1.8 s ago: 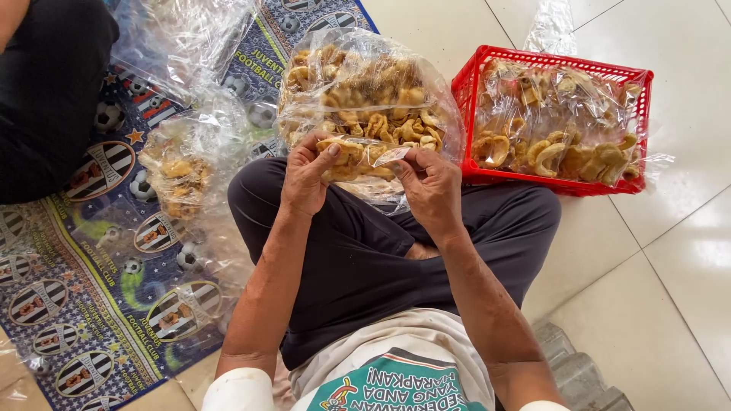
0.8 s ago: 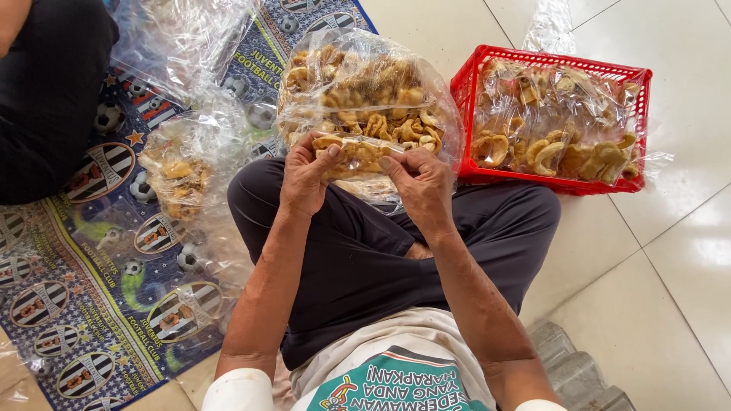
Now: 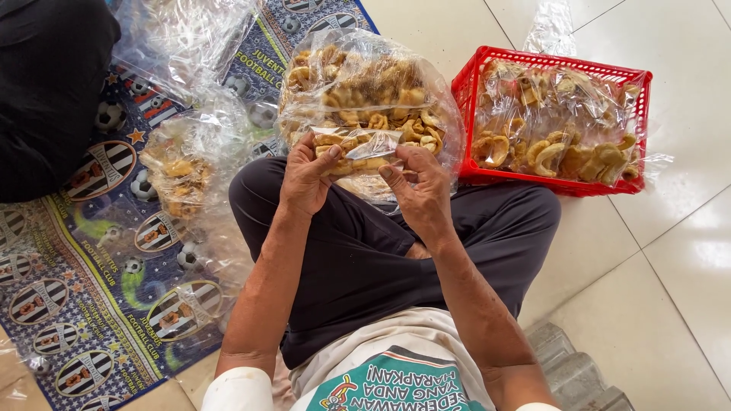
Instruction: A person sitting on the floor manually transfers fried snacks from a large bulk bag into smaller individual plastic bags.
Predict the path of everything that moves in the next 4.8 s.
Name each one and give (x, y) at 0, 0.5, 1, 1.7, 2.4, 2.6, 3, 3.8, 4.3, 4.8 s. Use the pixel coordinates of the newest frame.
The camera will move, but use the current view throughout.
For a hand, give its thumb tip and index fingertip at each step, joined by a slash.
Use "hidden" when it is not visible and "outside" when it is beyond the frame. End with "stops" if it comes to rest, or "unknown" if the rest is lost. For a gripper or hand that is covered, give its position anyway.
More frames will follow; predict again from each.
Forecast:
small filled snack packet: (359, 152) (357, 150) (364, 163) (391, 224) (412, 269) (413, 266) (508, 191) (486, 138) (494, 144) (494, 144)
left hand: (334, 149)/(328, 138) (332, 146)/(328, 136) (353, 156)/(348, 139) (388, 233)/(381, 193) (408, 264)/(407, 263) (409, 261)/(409, 252) (317, 207)/(311, 202) (322, 211)/(317, 202) (275, 211)/(267, 206) (252, 278)/(208, 280)
right hand: (378, 165)/(390, 153) (383, 161)/(397, 141) (390, 142)/(396, 139) (396, 211)/(394, 208) (409, 263)/(407, 263) (415, 260)/(414, 262) (519, 181)/(516, 186) (472, 114)/(470, 117) (507, 121)/(520, 93) (529, 167)/(544, 156)

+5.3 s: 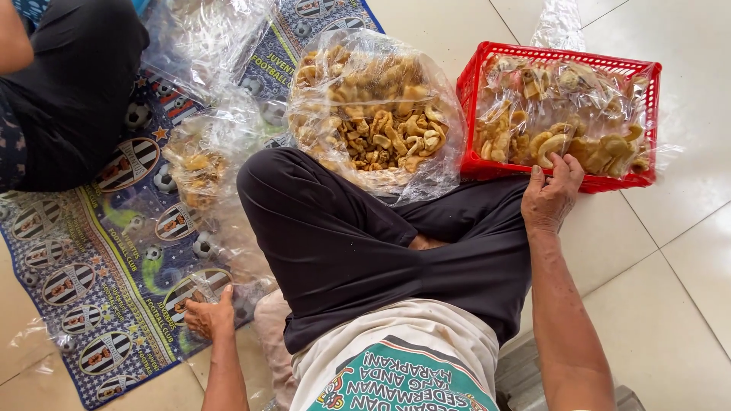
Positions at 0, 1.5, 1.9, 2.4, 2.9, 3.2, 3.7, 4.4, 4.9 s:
small clear plastic bag: (206, 292) (351, 216) (351, 236) (347, 206) (372, 215) (388, 189) (393, 191) (403, 230) (426, 182)
small clear plastic bag: hidden (351, 226) (352, 239) (429, 240) stops
left hand: (229, 286)/(187, 300) (327, 205)/(331, 199) (336, 205)/(338, 201) (309, 183)/(310, 179) (330, 189)/(331, 182) (334, 197)/(322, 163) (334, 183)/(307, 155) (398, 200)/(389, 158) (404, 232)/(402, 215)
right hand: (538, 162)/(553, 152) (444, 188)/(448, 163) (381, 212)/(381, 209) (437, 219)/(442, 219) (402, 207)/(400, 203) (444, 182)/(439, 183) (433, 189)/(436, 191) (417, 221)/(426, 200) (432, 216)/(425, 224)

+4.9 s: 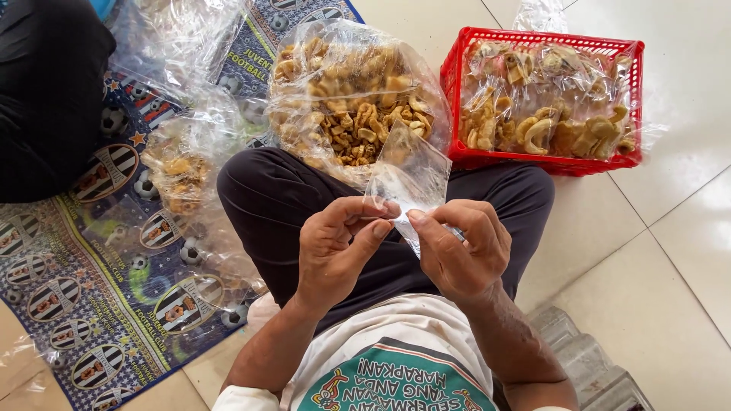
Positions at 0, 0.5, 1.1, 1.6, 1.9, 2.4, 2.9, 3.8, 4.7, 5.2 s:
small clear plastic bag: (409, 174) (399, 183) (394, 194) (393, 197) (394, 200) (395, 203) (395, 200) (396, 201) (387, 252) (387, 256)
left hand: (389, 227)/(386, 209) (393, 228)/(389, 211) (391, 224)/(393, 214) (395, 226)/(395, 213) (397, 227)/(397, 214) (397, 224)/(398, 214) (398, 224)/(399, 214) (397, 223)/(399, 215) (388, 225)/(385, 179) (388, 236)/(393, 168)
right hand: (416, 209)/(410, 218) (416, 215)/(407, 225) (415, 214)/(408, 223) (415, 214)/(405, 224) (413, 214)/(406, 224) (416, 213)/(407, 222) (414, 215)/(408, 226) (414, 214)/(406, 224) (411, 232)/(407, 226) (410, 230)/(410, 236)

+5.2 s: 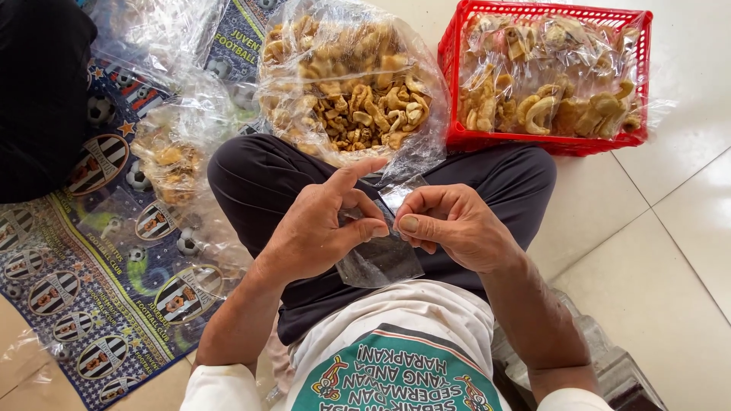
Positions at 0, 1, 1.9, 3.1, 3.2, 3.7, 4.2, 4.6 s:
small clear plastic bag: (379, 249) (409, 206) (399, 209) (383, 222) (383, 221) (385, 229) (380, 235) (383, 229)
left hand: (381, 229)/(384, 159) (399, 207)/(402, 199) (388, 204)/(396, 205) (387, 197)/(386, 210) (386, 196)/(389, 206) (386, 207)/(375, 159) (383, 206)/(370, 149) (381, 205)/(377, 160)
right hand: (403, 223)/(403, 228) (418, 192)/(414, 205) (411, 202)/(405, 208) (394, 196)/(424, 150) (390, 197)/(395, 184) (398, 187)/(403, 185) (403, 181)/(402, 186) (394, 188)/(394, 190)

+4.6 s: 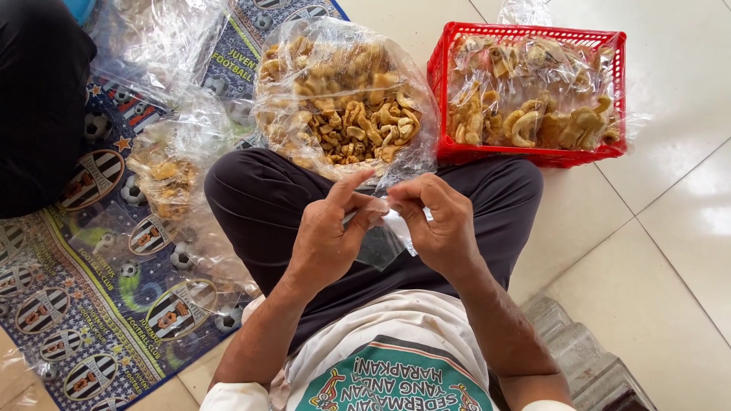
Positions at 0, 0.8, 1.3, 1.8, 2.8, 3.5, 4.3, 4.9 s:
small clear plastic bag: (380, 235) (394, 227) (392, 227) (391, 224) (393, 220) (394, 218) stops
left hand: (377, 213)/(373, 169) (389, 207)/(392, 191) (378, 212)/(397, 216) (373, 215)/(390, 219) (373, 216)/(385, 227) (371, 217)/(378, 230) (388, 230)/(388, 238) (381, 242)/(390, 239)
right hand: (390, 196)/(390, 197) (400, 200)/(407, 223) (389, 218)/(398, 222) (387, 224)/(400, 230) (383, 225)/(399, 229) (385, 226)/(397, 224) (390, 239)/(386, 238) (392, 225)/(388, 228)

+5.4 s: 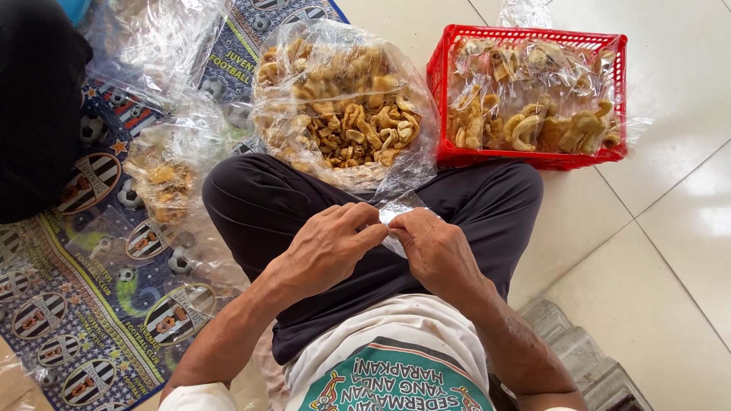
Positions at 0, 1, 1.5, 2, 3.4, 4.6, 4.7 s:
small clear plastic bag: (395, 221) (302, 125) (318, 138) (361, 175) (409, 194) (410, 186) (405, 184)
long fried snack piece: hidden hidden (380, 146) (387, 161) (388, 208) stops
left hand: (373, 234)/(380, 238) (298, 137)/(297, 137) (308, 149)/(309, 145) (340, 168)/(348, 172) (400, 183)/(396, 188) (351, 171)/(352, 151) (362, 204)/(367, 185)
right hand: (392, 228)/(387, 226) (371, 147)/(379, 142) (382, 141)/(387, 144) (411, 161)/(405, 151) (408, 222)/(399, 203) (419, 221)/(408, 202) (418, 220)/(409, 198)

